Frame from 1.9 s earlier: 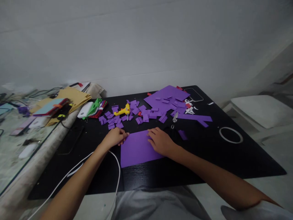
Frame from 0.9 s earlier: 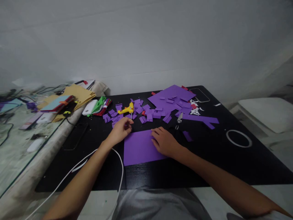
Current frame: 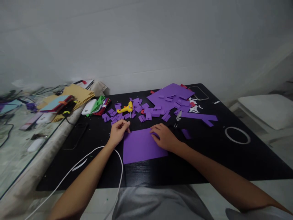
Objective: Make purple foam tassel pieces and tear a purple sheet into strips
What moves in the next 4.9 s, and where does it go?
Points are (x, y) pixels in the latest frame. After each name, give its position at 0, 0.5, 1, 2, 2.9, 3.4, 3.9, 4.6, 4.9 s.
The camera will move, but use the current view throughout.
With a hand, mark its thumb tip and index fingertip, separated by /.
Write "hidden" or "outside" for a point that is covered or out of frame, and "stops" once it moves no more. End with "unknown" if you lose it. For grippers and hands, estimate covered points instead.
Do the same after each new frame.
left hand: (130, 122)/(128, 128) (132, 123)/(132, 124) (132, 124)/(129, 120) (135, 126)/(134, 124) (131, 123)/(130, 120) (131, 124)/(130, 122) (133, 125)/(128, 112) (140, 135)/(143, 132) (140, 134)/(143, 131)

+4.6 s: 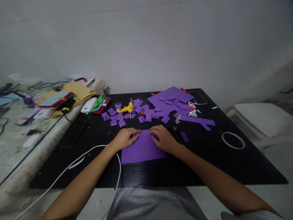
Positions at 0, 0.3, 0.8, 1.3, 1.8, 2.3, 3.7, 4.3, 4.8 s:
left hand: (139, 135)/(142, 132) (139, 135)/(142, 132) (139, 135)/(142, 132) (139, 134)/(141, 132) (138, 135)/(141, 133) (138, 134)/(141, 132) (151, 129)/(148, 133) (137, 131)/(131, 135) (126, 133)/(119, 135)
right hand: (152, 136)/(149, 134) (151, 140)/(145, 137) (151, 138)/(146, 136) (149, 136)/(148, 135) (144, 128)/(145, 128) (151, 128)/(154, 129) (154, 131)/(154, 131) stops

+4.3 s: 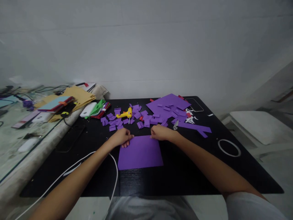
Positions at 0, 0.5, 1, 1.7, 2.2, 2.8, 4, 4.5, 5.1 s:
left hand: (135, 137)/(129, 140) (125, 138)/(117, 141) (123, 137)/(118, 139) (125, 138)/(118, 140) (128, 137)/(127, 136) (128, 137)/(124, 139) stops

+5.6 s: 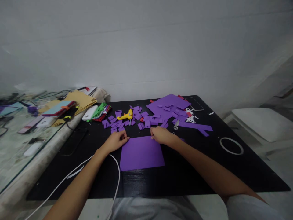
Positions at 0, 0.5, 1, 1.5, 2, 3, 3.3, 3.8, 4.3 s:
left hand: (129, 138)/(126, 140) (135, 141)/(134, 139) (141, 141)/(142, 138) (143, 140)/(144, 137) (143, 139)/(144, 137) (128, 139)/(125, 140) (125, 133)/(123, 132) (134, 134)/(134, 134) (138, 141)/(139, 141)
right hand: (153, 138)/(152, 136) (152, 137)/(152, 135) (152, 137)/(152, 135) (152, 138)/(152, 135) (152, 137)/(151, 135) (152, 138)/(152, 135) (152, 138)/(152, 135) (152, 137)/(150, 131) (143, 143)/(141, 142)

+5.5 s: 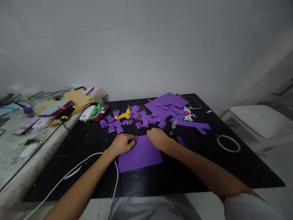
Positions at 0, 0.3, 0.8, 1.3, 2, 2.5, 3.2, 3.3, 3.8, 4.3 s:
right hand: (151, 140)/(150, 138) (154, 150)/(149, 139) (155, 169)/(147, 154) (155, 171)/(147, 154) (156, 172)/(147, 154) (156, 173)/(146, 154) (153, 165)/(148, 153) (153, 165)/(147, 153) stops

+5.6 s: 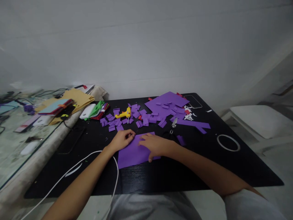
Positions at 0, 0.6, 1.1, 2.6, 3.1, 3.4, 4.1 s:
folded purple sheet: (138, 150) (138, 122) (143, 118) (146, 126) (144, 120) (139, 118) (137, 143)
left hand: (134, 135)/(135, 136) (116, 121)/(126, 126) (128, 125)/(125, 129) (126, 128)/(130, 123) (119, 134)/(139, 134) (123, 127)/(140, 134) (124, 131)/(127, 127)
right hand: (150, 162)/(139, 147) (143, 125)/(144, 121) unknown

